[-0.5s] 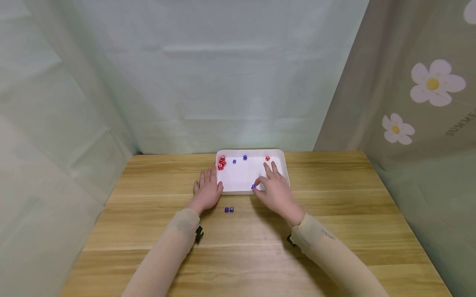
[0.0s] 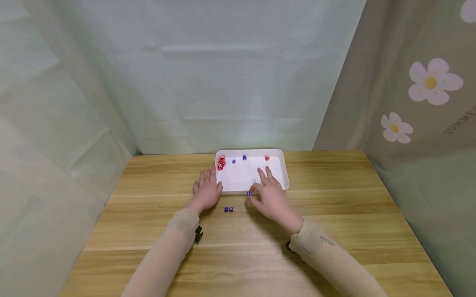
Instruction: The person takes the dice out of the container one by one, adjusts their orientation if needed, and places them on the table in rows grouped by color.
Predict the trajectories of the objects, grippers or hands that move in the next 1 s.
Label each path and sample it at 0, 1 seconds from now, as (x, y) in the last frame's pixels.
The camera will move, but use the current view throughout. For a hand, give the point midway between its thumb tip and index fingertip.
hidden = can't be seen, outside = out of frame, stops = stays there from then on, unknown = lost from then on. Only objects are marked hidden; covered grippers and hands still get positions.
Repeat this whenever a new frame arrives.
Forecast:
blue die: (248, 194) (240, 207)
right hand: (243, 197) (233, 210)

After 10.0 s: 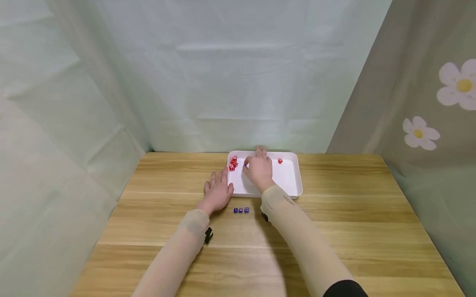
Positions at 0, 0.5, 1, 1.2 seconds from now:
small blue die: (245, 164) (246, 169) (252, 177) (253, 181)
right hand: (237, 167) (238, 171) (244, 178) (245, 183)

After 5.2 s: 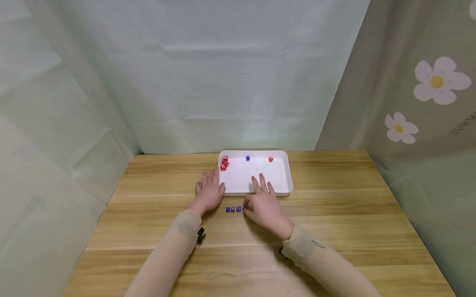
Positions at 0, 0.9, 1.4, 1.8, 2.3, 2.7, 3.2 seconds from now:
right hand: (237, 210) (237, 206) (240, 200) (243, 194) (246, 184) (246, 174) (243, 169)

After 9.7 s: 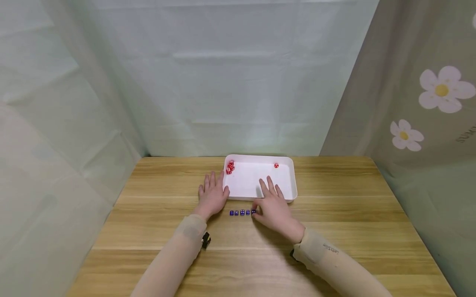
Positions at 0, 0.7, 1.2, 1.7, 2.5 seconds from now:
right hand: (246, 215) (246, 215) (246, 214) (247, 208) (264, 179)

